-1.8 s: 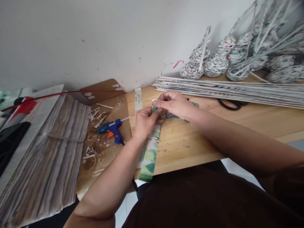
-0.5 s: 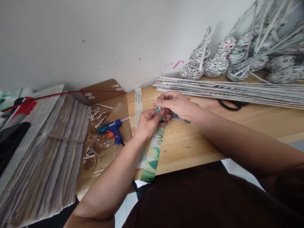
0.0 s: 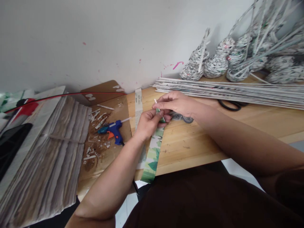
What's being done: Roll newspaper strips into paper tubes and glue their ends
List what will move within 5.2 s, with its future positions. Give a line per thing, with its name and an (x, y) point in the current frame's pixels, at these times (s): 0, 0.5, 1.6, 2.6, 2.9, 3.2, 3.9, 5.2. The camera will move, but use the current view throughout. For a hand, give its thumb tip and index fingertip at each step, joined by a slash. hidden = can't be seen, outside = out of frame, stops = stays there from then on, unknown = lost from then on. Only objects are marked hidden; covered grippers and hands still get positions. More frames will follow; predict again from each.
right hand: (152, 107)/(157, 109) (152, 103)/(159, 105) (154, 99)/(163, 102) (153, 104)/(159, 108) (154, 102)/(162, 104) (154, 101)/(164, 103) (154, 105)/(161, 106) (157, 105)/(156, 110)

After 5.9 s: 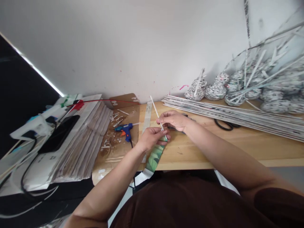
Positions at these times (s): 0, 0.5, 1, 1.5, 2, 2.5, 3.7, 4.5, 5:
green and white newspaper strip: (159, 149) (154, 155) (153, 155) (158, 145) (158, 145) (160, 147) (160, 148) (154, 152) (158, 152)
left hand: (170, 131)/(169, 133) (165, 134)/(166, 137) (163, 135)/(164, 137) (163, 136)/(164, 139) (163, 137)/(164, 140) (164, 139)/(165, 142) (165, 140)/(165, 142) (156, 143)/(159, 144) (161, 144)/(163, 145)
right hand: (156, 120)/(161, 121) (152, 128)/(156, 129) (152, 131)/(154, 132) (153, 129)/(150, 131) (151, 130)/(153, 132) (152, 131)/(158, 130) (151, 125)/(156, 130) (171, 121)/(179, 127) (164, 115)/(162, 114)

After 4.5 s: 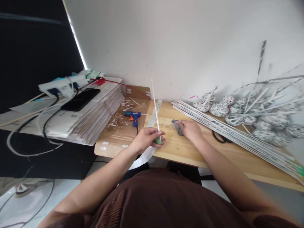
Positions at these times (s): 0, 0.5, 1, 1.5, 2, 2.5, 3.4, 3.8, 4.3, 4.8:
green and white newspaper strip: (159, 139) (161, 140) (166, 138) (167, 134) (166, 134) (167, 132) (167, 130) (167, 129) (167, 128) (167, 120)
left hand: (163, 132)/(164, 134) (167, 134)/(167, 136) (170, 137)/(169, 140) (170, 138)/(170, 140) (170, 140)/(170, 140) (171, 139)/(170, 140) (170, 139)/(170, 140) stops
right hand: (177, 121)/(181, 128) (175, 113)/(172, 112) (166, 121)/(165, 123) (166, 121)/(164, 123) (164, 124)/(164, 125) (165, 123)/(166, 125) (166, 123)/(168, 124) (166, 122)/(165, 124) (165, 123)/(167, 125) (165, 124)/(163, 125)

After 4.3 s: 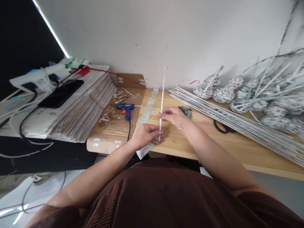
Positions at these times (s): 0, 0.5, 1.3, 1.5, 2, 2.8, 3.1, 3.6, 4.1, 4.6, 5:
green and white newspaper strip: (161, 120) (161, 112) (160, 107) (158, 106) (157, 105) (157, 102) (162, 99) (165, 94) (165, 90) (170, 87) (166, 83)
right hand: (158, 116)/(161, 117) (158, 117)/(157, 117) (156, 121)/(161, 121) (157, 120)/(157, 122) (171, 103)/(176, 104) (173, 107)/(173, 101) (161, 115)/(156, 117) (159, 117)/(160, 118) (160, 117)/(159, 118) (160, 115)/(161, 116) (162, 115)/(158, 116)

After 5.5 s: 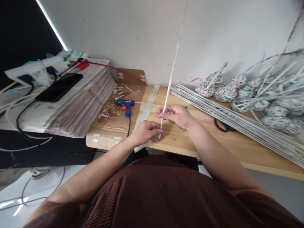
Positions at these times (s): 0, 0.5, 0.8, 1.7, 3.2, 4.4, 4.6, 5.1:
green and white newspaper strip: (171, 79) (169, 78) (170, 77) (174, 74) (217, 64) (230, 134) (223, 144) (203, 149)
left hand: (164, 130)/(166, 130) (164, 131)/(166, 130) (165, 132)/(167, 131) (163, 132)/(165, 131) (152, 129)/(154, 124) (145, 125)/(147, 125) (141, 121)/(142, 121) (126, 115)/(127, 116)
right hand: (160, 116)/(160, 115) (161, 115)/(158, 116) (160, 117)/(161, 118) (161, 115)/(159, 115) (152, 123)/(156, 122) (152, 127)/(156, 126) (148, 130)/(150, 125) (164, 136)/(162, 132)

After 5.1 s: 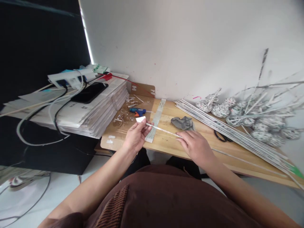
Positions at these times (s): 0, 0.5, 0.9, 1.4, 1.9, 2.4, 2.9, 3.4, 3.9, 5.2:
green and white newspaper strip: (211, 149) (191, 156) (189, 165) (189, 167) (186, 164) (180, 156) (179, 152) (186, 162) (186, 165) (183, 163)
left hand: (146, 120)/(146, 121) (146, 122)/(147, 125) (147, 124)/(148, 126) (147, 126)/(148, 127) (147, 128)/(147, 128) (142, 125)/(144, 125) (139, 123)/(140, 124) (137, 122)/(138, 123) (142, 123)/(143, 124) (146, 127)/(147, 128)
right hand: (178, 139)/(175, 136) (171, 146)/(169, 144) (167, 145)/(165, 151) (161, 141)/(160, 148) (159, 141)/(158, 147) (164, 145)/(164, 151) (171, 149)/(169, 153) (174, 150)/(170, 160) (159, 146)/(160, 152) (156, 138)/(154, 147)

